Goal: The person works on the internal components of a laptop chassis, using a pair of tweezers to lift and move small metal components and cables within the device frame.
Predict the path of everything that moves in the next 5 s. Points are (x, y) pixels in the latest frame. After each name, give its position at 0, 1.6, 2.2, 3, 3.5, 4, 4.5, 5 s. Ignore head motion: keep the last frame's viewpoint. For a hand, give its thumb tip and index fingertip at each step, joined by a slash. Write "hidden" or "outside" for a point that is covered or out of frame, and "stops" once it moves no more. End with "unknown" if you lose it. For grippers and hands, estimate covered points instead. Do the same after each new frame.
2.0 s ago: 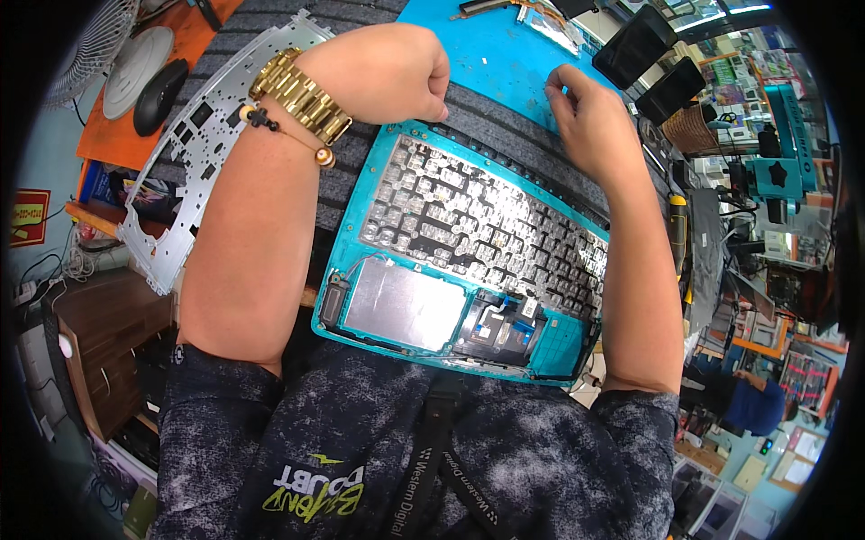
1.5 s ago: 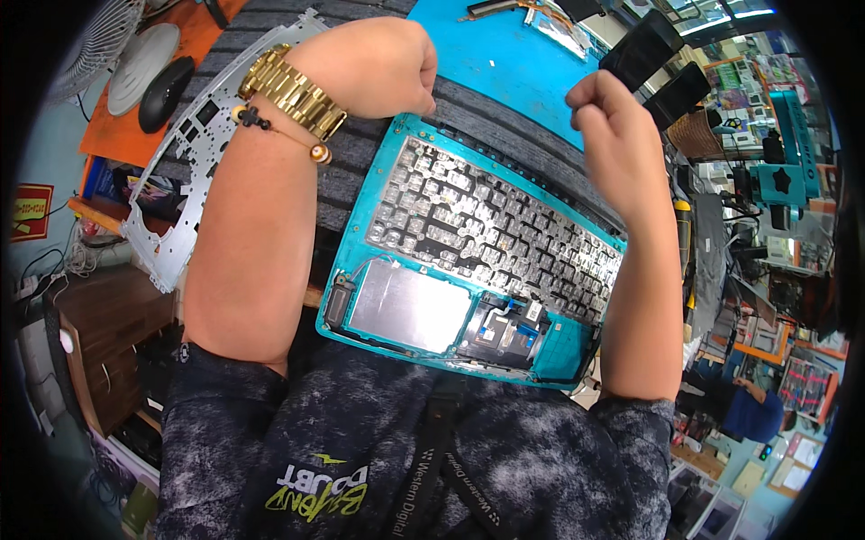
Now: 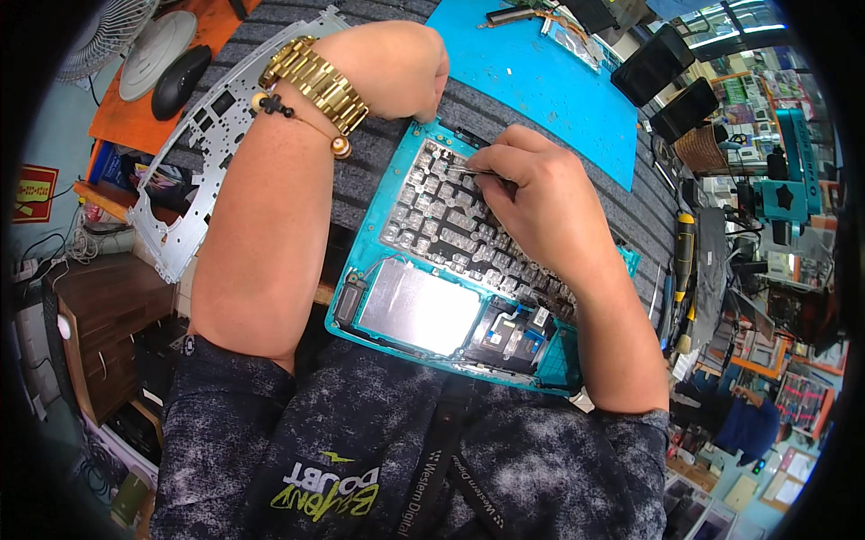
metal tweezers: hidden (565, 91) (528, 113) (459, 158) (458, 157) (458, 156) (460, 151) (545, 95)

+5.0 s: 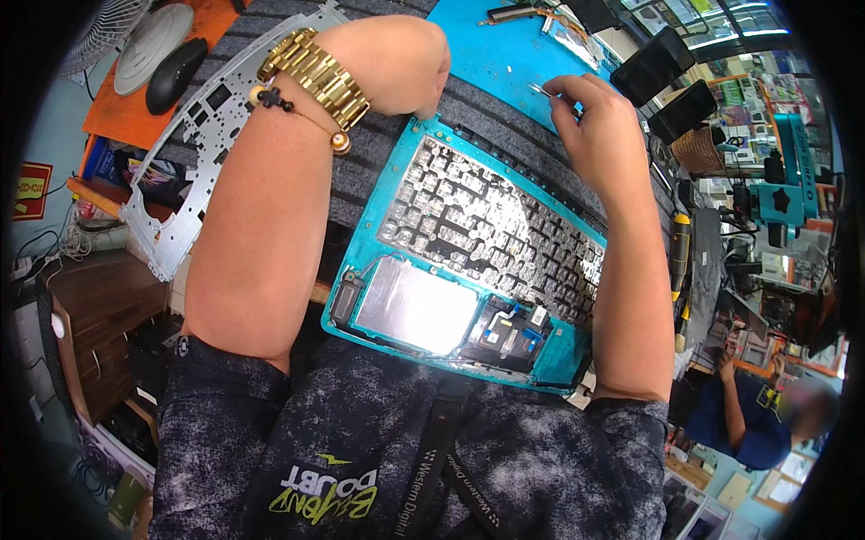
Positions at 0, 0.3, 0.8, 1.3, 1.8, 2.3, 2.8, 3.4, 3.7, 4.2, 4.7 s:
metal tweezers: (545, 93) (558, 92) (578, 92) (441, 140) (435, 141) (505, 95) (565, 90) (529, 178) (465, 201) (453, 212) (443, 210)
right hand: (554, 103)/(552, 93) (551, 92)/(568, 92) (568, 97)/(572, 86) (462, 152)/(449, 138) (457, 150)/(441, 135) (515, 103)/(510, 92) (569, 94)/(574, 91) (546, 184)/(535, 173) (481, 210)/(475, 198) (477, 220)/(466, 204) (470, 218)/(458, 203)

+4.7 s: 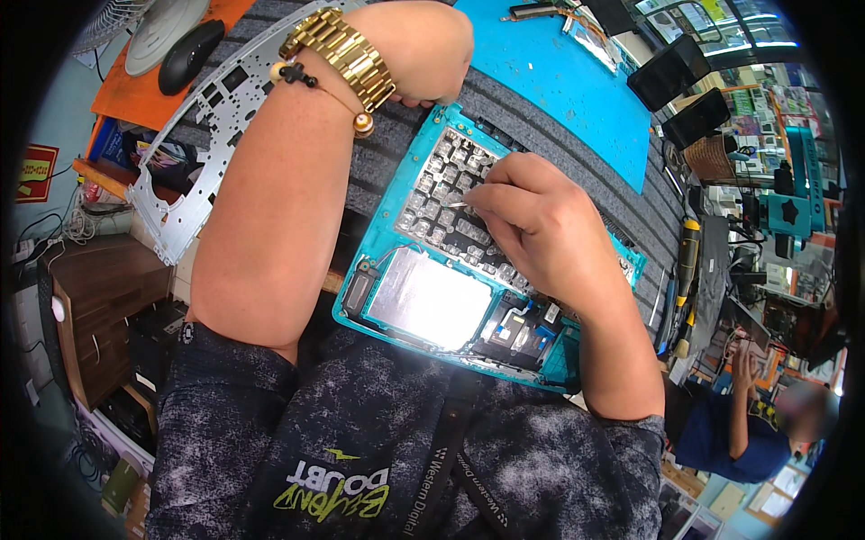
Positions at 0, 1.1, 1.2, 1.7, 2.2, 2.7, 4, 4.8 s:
metal tweezers: (461, 204) (591, 107) hidden hidden hidden hidden hidden (461, 188)
right hand: (487, 213)/(476, 197) (593, 111)/(593, 105) (596, 110)/(597, 106) (586, 98)/(586, 89) (591, 107)/(592, 98) (586, 110)/(595, 103) (557, 167)/(541, 146) (488, 199)/(480, 186)

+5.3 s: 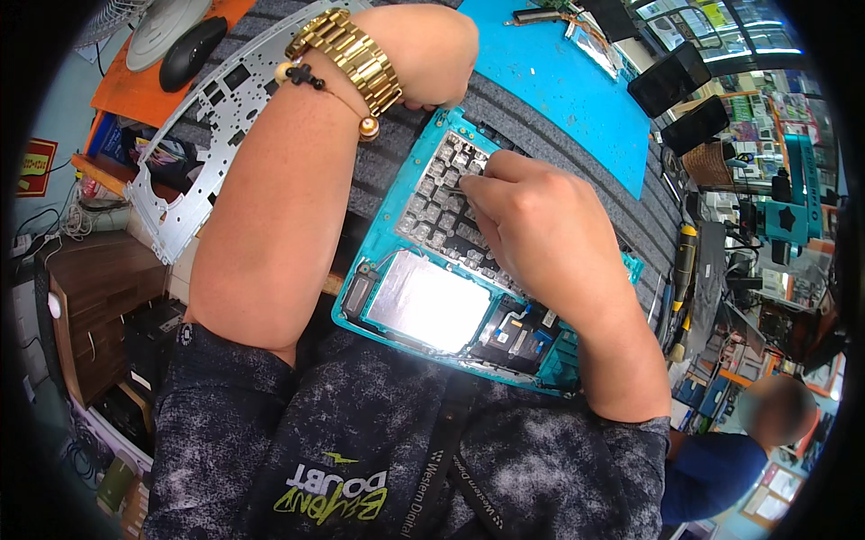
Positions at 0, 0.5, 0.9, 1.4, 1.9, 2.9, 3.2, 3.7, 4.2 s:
metal tweezers: (458, 188) (551, 134) (601, 109) hidden hidden hidden hidden hidden (545, 234)
right hand: (494, 213)/(491, 208) (501, 200)/(491, 184) (607, 119)/(604, 114) (595, 111)/(598, 112) (596, 118)/(598, 100) (603, 112)/(611, 100) (622, 194)/(628, 171) (628, 286)/(630, 276) (559, 248)/(548, 225)

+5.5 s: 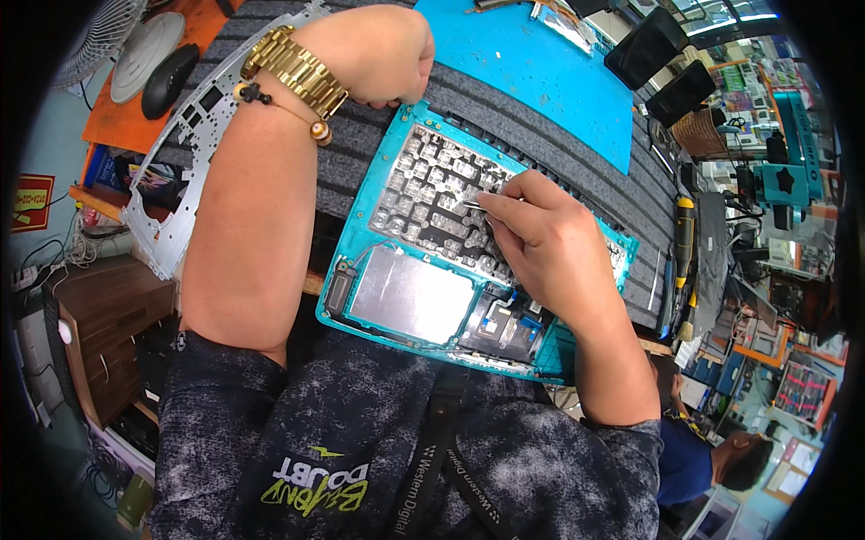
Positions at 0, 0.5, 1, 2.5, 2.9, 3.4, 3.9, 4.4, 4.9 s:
teal laptop top case with keyboard: (474, 244) (475, 244) (475, 244) (475, 246) (475, 254) (477, 247) (481, 235) (477, 230) (498, 276)
left hand: (411, 90)/(399, 88) (408, 89)/(397, 89) (411, 88)/(399, 87) (405, 92)/(399, 90) (405, 99)/(399, 96) (407, 92)/(398, 90) (434, 36)/(396, 46) (319, 252)/(285, 280) (376, 313)/(399, 282)
right hand: (497, 219)/(485, 201) (498, 219)/(486, 203) (497, 218)/(487, 201) (596, 107)/(599, 104) (593, 101)/(590, 93) (611, 176)/(619, 159) (616, 303)/(631, 273) (587, 324)/(608, 288) (595, 357)/(599, 328)

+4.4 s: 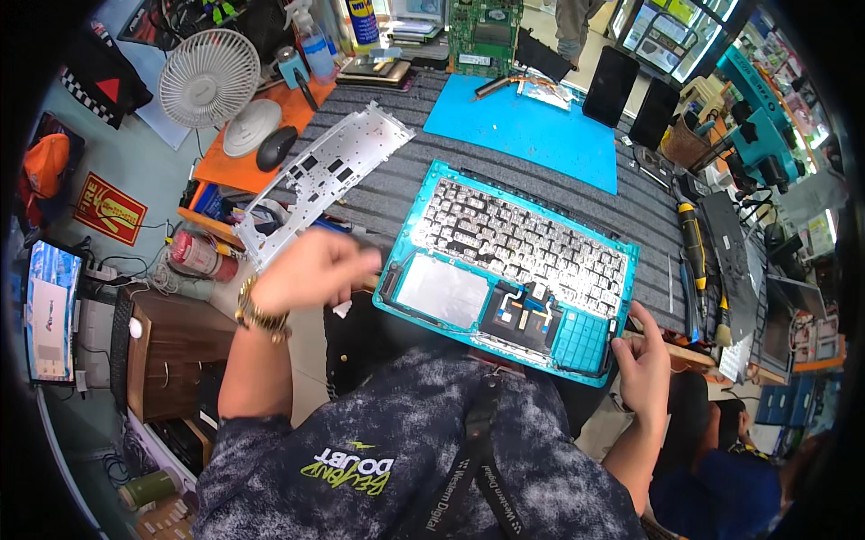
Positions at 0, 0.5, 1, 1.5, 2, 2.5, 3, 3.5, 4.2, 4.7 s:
teal laptop top case with keyboard: (508, 270) (512, 283) (463, 150) (498, 232) (511, 254) (506, 268) (512, 264) (521, 260) (515, 262) (514, 262)
blue-handled craft knife: (691, 294) (691, 294) (691, 294) (691, 294) (684, 278) (693, 280) (638, 279) (621, 277) (614, 277) (612, 275)
left hand: (378, 259)/(353, 287) (418, 311)/(439, 297) (341, 90)/(387, 83) (523, 132)/(515, 147) (549, 184)/(515, 175) (533, 198)/(514, 184) (538, 202)/(529, 182) (539, 249)/(535, 184) (526, 260)/(541, 184) (522, 266)/(540, 186)
right hand: (615, 341)/(632, 306) (617, 356)/(620, 334) (625, 347)/(637, 329) (646, 274)/(645, 251) (679, 287)/(693, 273) (688, 303)/(699, 273) (634, 295)/(636, 262) (620, 295)/(618, 267) (613, 293)/(612, 270) (610, 290)/(610, 268)

